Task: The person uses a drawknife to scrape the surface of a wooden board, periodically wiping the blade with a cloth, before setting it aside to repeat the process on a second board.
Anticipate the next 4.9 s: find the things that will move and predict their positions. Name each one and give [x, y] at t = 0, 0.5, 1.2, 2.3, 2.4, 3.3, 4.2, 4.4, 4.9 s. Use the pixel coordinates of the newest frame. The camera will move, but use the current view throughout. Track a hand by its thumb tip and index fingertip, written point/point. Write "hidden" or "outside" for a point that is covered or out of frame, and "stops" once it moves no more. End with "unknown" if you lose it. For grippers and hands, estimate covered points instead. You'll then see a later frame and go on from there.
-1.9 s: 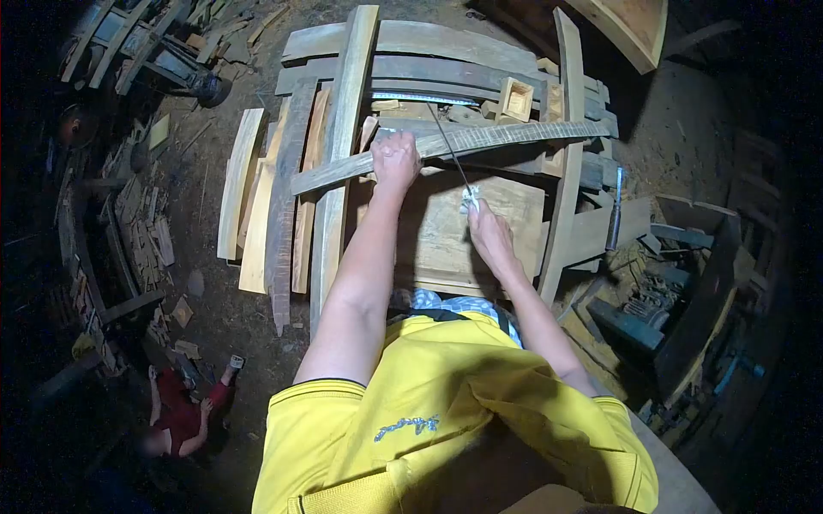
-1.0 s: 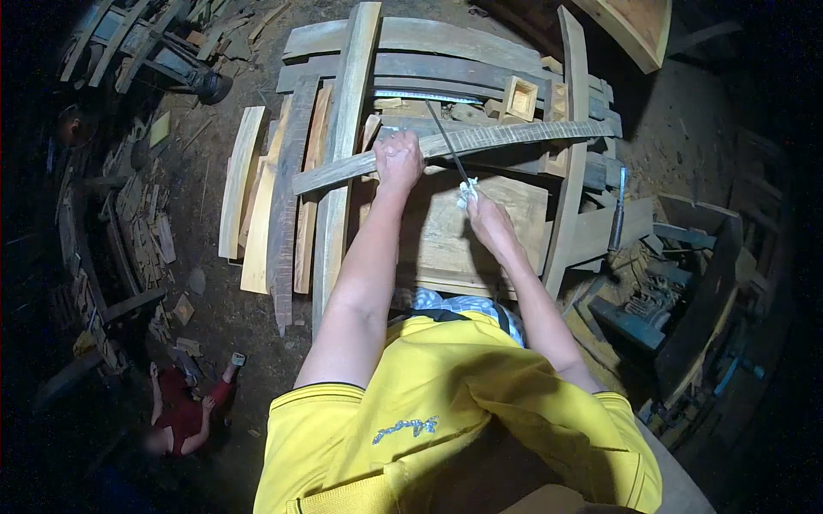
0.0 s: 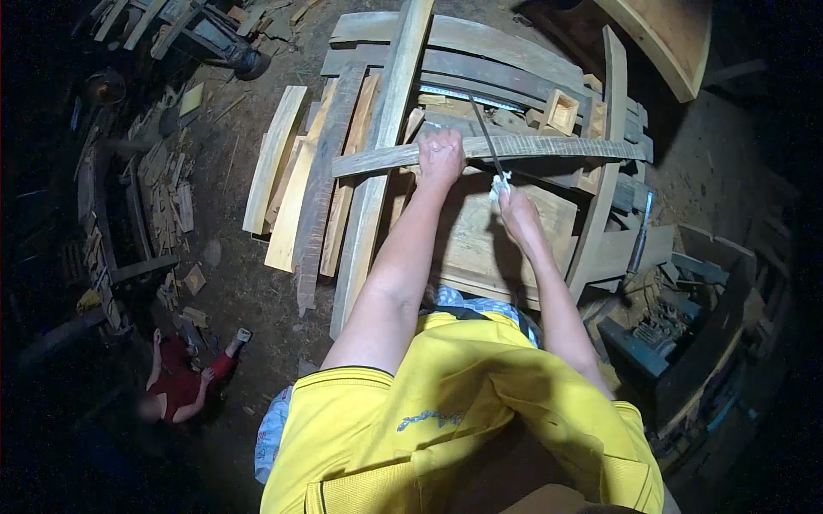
right hand: [503, 192]/[503, 195] [504, 197]/[504, 201] [496, 175]/[497, 179] [502, 202]/[504, 206] [498, 183]/[500, 189] [502, 191]/[503, 199] [503, 202]/[505, 214] [493, 168]/[492, 180] [500, 194]/[501, 205]

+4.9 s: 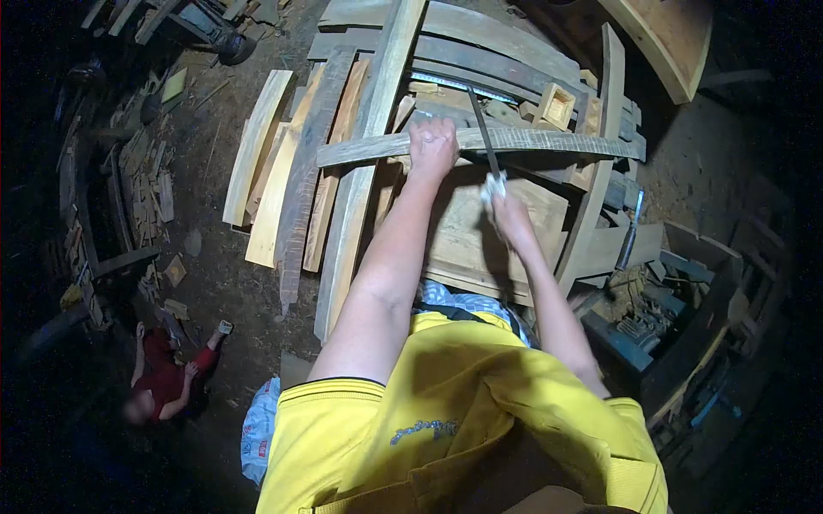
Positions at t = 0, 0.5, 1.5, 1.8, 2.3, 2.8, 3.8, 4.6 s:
metal file with cloth-wrapped handle: [491, 154] [496, 173] [497, 176] [487, 141] [487, 146] [493, 163] [497, 179] [492, 164]
right hand: [493, 189]/[494, 199] [498, 204]/[498, 213] [500, 212]/[497, 220] [491, 173]/[491, 186] [491, 180]/[493, 192] [497, 197]/[496, 210] [501, 213]/[496, 230] [495, 196]/[495, 210]

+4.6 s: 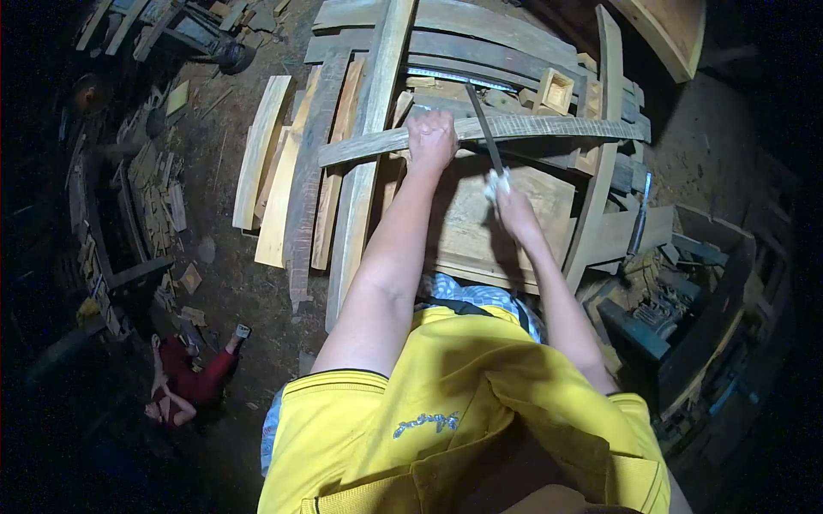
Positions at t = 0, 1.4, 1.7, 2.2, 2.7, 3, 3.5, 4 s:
metal file with cloth-wrapped handle: [492, 153] [497, 168] [488, 135] [491, 148] [495, 160] [483, 125] [485, 132] [492, 149]
right hand: [498, 185]/[499, 199] [503, 203]/[500, 210] [494, 164]/[493, 178] [499, 183]/[497, 192] [502, 196]/[502, 207] [487, 150]/[488, 161] [493, 167]/[494, 175] [499, 186]/[496, 192]

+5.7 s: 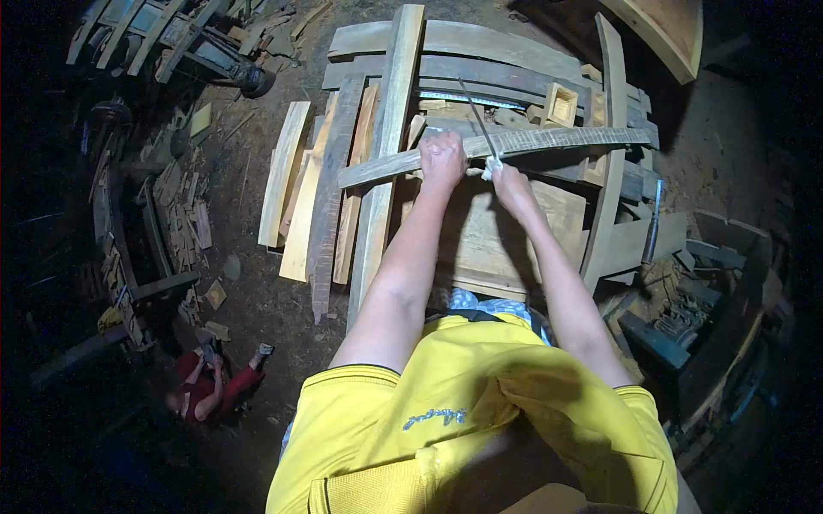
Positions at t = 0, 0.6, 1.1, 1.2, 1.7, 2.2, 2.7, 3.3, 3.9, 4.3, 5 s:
metal file with cloth-wrapped handle: [489, 141] [496, 161] [495, 159] [491, 149] [486, 139] [499, 166] [501, 170] [488, 141] [500, 165] [494, 153] [490, 140]
right hand: [495, 170]/[498, 178] [504, 194]/[506, 199] [504, 194]/[507, 202] [499, 176]/[502, 185] [494, 165]/[499, 175] [507, 202]/[509, 211] [505, 197]/[507, 211] [494, 166]/[501, 181] [502, 186]/[505, 204] [501, 179]/[505, 199] [497, 164]/[501, 182]

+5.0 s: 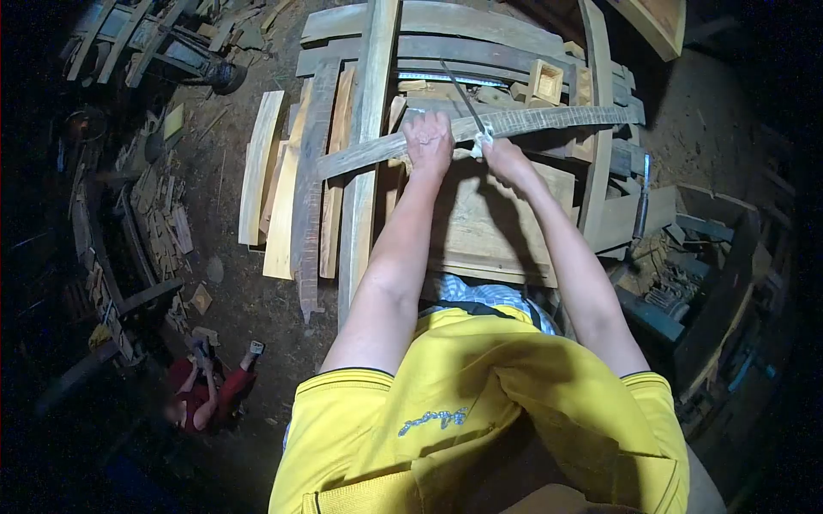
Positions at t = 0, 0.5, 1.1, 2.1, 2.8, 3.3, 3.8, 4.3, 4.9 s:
metal file with cloth-wrapped handle: [477, 120] [488, 141] [512, 158] [491, 147] [483, 134] [487, 140] [482, 132] [477, 121] [487, 144]
right hand: [486, 144]/[490, 162] [495, 168]/[499, 188] [521, 192]/[520, 193] [506, 183]/[507, 183] [494, 164]/[497, 165] [499, 173]/[500, 173] [495, 162]/[495, 164] [487, 143]/[490, 146] [495, 173]/[498, 174]

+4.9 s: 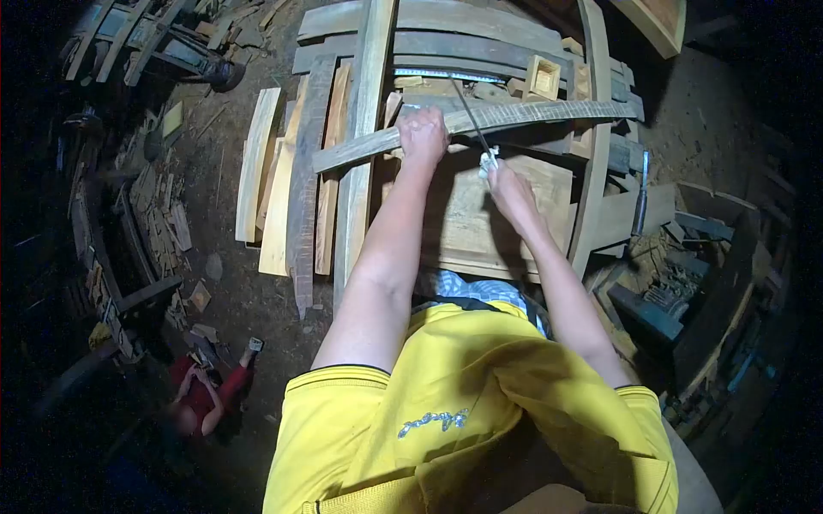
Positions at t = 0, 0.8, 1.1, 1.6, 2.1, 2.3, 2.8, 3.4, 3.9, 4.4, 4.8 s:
metal file with cloth-wrapped handle: [482, 139] [482, 138] [474, 121] [483, 140] [482, 134] [474, 119] [479, 132] [468, 112] [470, 118] [479, 129] [478, 129]
right hand: [490, 167]/[493, 169] [491, 171]/[493, 170] [485, 150]/[487, 155] [491, 165]/[493, 172] [491, 166]/[492, 167] [483, 148]/[486, 151] [490, 163]/[492, 164] [480, 133]/[483, 141] [482, 142]/[486, 147] [489, 160]/[490, 162] [488, 155]/[489, 159]

